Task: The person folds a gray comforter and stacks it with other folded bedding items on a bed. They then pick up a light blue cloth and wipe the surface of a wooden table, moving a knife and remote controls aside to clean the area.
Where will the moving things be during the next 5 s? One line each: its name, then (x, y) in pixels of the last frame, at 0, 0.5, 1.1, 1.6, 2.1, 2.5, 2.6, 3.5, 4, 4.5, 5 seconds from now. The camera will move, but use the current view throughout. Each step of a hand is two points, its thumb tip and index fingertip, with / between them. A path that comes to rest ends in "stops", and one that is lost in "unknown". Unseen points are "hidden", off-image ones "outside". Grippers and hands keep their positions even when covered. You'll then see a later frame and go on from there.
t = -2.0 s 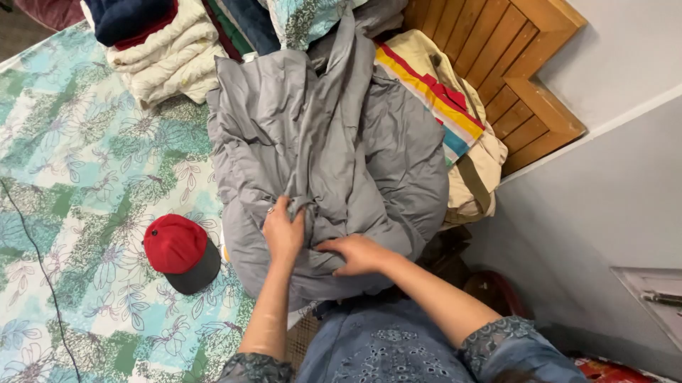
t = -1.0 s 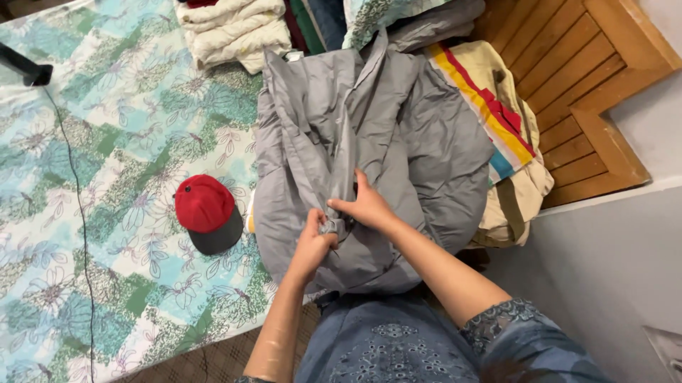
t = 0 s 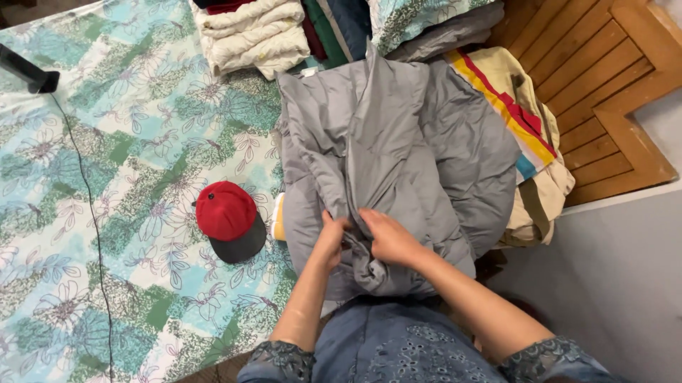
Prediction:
gray comforter: (392, 170) (381, 172) (372, 197) (310, 273) (167, 333) outside outside (142, 300) (233, 265) (240, 265) (205, 283)
left hand: (349, 222)/(333, 206) (353, 207)/(357, 203) (328, 177)/(319, 179) (191, 250)/(181, 219) outside outside outside outside outside/(125, 369) outside/(152, 369) outside/(117, 350)
right hand: (375, 239)/(359, 210) (360, 237)/(363, 203) (360, 304)/(342, 284) outside/(304, 363) outside/(136, 373) outside outside (199, 336)/(214, 313) (231, 332)/(256, 311) (262, 343)/(281, 314) (148, 378)/(151, 345)

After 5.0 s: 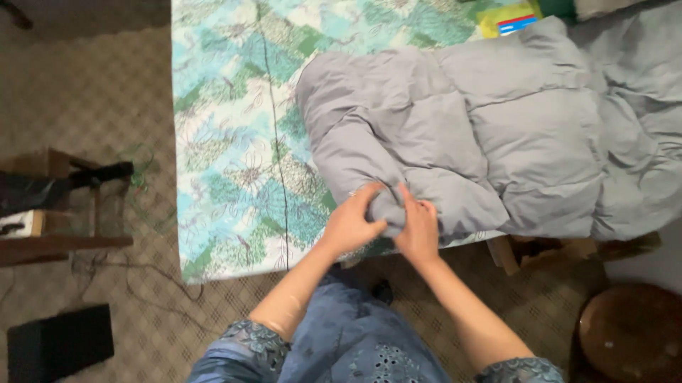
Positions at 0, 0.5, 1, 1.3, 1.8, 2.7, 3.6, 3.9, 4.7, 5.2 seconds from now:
gray comforter: (490, 138) (495, 118) (420, 102) (404, 126) (469, 125) (512, 129) (539, 119) (563, 88) (433, 154) (438, 140)
left hand: (381, 220)/(376, 188) (354, 111)/(369, 117) (263, 51)/(280, 53) (225, 107)/(240, 106) (386, 40)/(377, 12) (403, 180)/(395, 188) (468, 184)/(462, 190) (482, 107)/(476, 105) (332, 205)/(314, 191) (461, 217)/(444, 177)
right hand: (386, 224)/(397, 194) (431, 212)/(431, 199) (359, 201)/(362, 168) (305, 225)/(304, 196) (459, 232)/(454, 216) (534, 227)/(520, 229) (562, 200)/(539, 207) (568, 152)/(543, 153) (474, 239)/(463, 240) (587, 235)/(550, 236)

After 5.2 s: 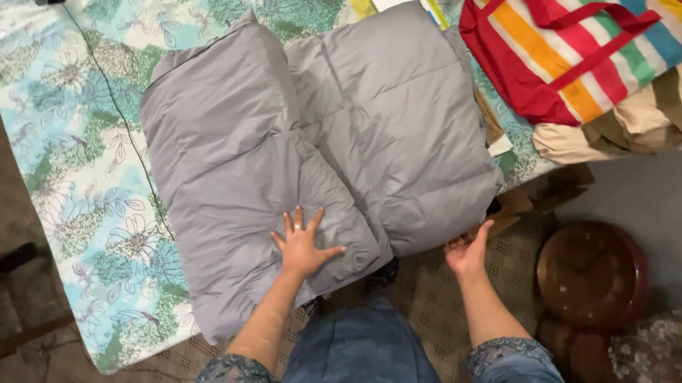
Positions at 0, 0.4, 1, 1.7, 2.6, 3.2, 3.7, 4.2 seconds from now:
gray comforter: (314, 160) (313, 161) (248, 190) (152, 225) (130, 224) (111, 229) (171, 215) (213, 209)
left hand: (346, 252)/(322, 208) (355, 239)/(374, 209) (164, 227)/(176, 210) (104, 339)/(90, 338) (39, 356)/(59, 365) outside (239, 264)/(236, 261) (300, 301)/(298, 287)
right hand: (491, 221)/(464, 222) (464, 206)/(449, 206) (327, 167)/(345, 135) (205, 293)/(202, 267) (122, 302)/(116, 287) (122, 319)/(138, 287) (230, 201)/(221, 210) (283, 211)/(297, 201)

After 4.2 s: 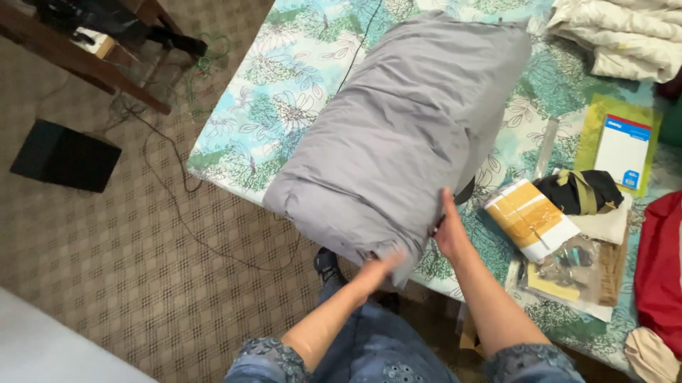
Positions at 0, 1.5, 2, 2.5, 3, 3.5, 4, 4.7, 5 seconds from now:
gray comforter: (400, 144) (400, 147) (412, 154) (400, 142) (495, 112) outside outside outside outside
left hand: (395, 255)/(388, 245) (359, 262)/(347, 248) (395, 274)/(381, 288) (352, 252)/(356, 253) (305, 113)/(309, 102) outside outside outside outside
right hand: (445, 191)/(441, 195) (469, 86)/(473, 85) (486, 119)/(476, 132) (463, 90)/(452, 104) (616, 108)/(588, 110) outside outside outside outside

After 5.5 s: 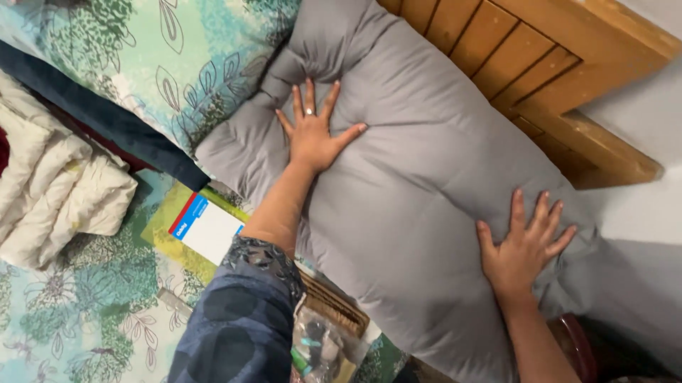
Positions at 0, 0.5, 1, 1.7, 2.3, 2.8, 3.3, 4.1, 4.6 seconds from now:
gray comforter: (410, 186) (407, 179) (406, 192) (420, 185) (427, 188) (422, 176) (417, 189) (398, 160) (392, 151)
left hand: (364, 132)/(337, 83) (357, 127)/(336, 87) (335, 199)/(307, 162) (469, 281)/(440, 220) (411, 299)/(383, 261) (342, 206)/(295, 162) (334, 147)/(273, 98) (334, 137)/(293, 92) (305, 173)/(280, 144)
right hand: (479, 222)/(518, 191) (456, 203)/(488, 174) (546, 276)/(566, 273) (565, 245)/(548, 228) (562, 270)/(601, 269) (504, 199)/(537, 171) (358, 128)/(362, 74) (307, 94)/(322, 51) (299, 95)/(312, 48)

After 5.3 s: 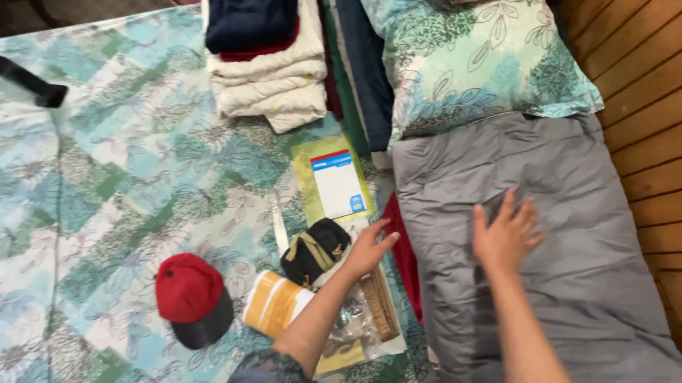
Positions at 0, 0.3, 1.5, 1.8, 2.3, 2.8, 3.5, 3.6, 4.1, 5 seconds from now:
stack of folded cream, red and navy clothes: (264, 55) (264, 55) (264, 55) (264, 55) (264, 55) (264, 55) (264, 55) (264, 55) (275, 74) (280, 102)
left hand: (393, 233)/(387, 219) (309, 250)/(327, 245) outside outside outside (165, 331)/(202, 329) (249, 215)/(232, 217) (253, 214)/(229, 210) (252, 211)/(232, 210) (256, 211)/(234, 208)
right hand: (470, 213)/(506, 194) (365, 264)/(388, 238) (84, 357)/(55, 348) (69, 374)/(47, 359) (118, 362)/(109, 344) (266, 308)/(261, 290) (307, 172)/(298, 176) (301, 150)/(290, 159) (263, 87)/(259, 84) (280, 138)/(268, 133)

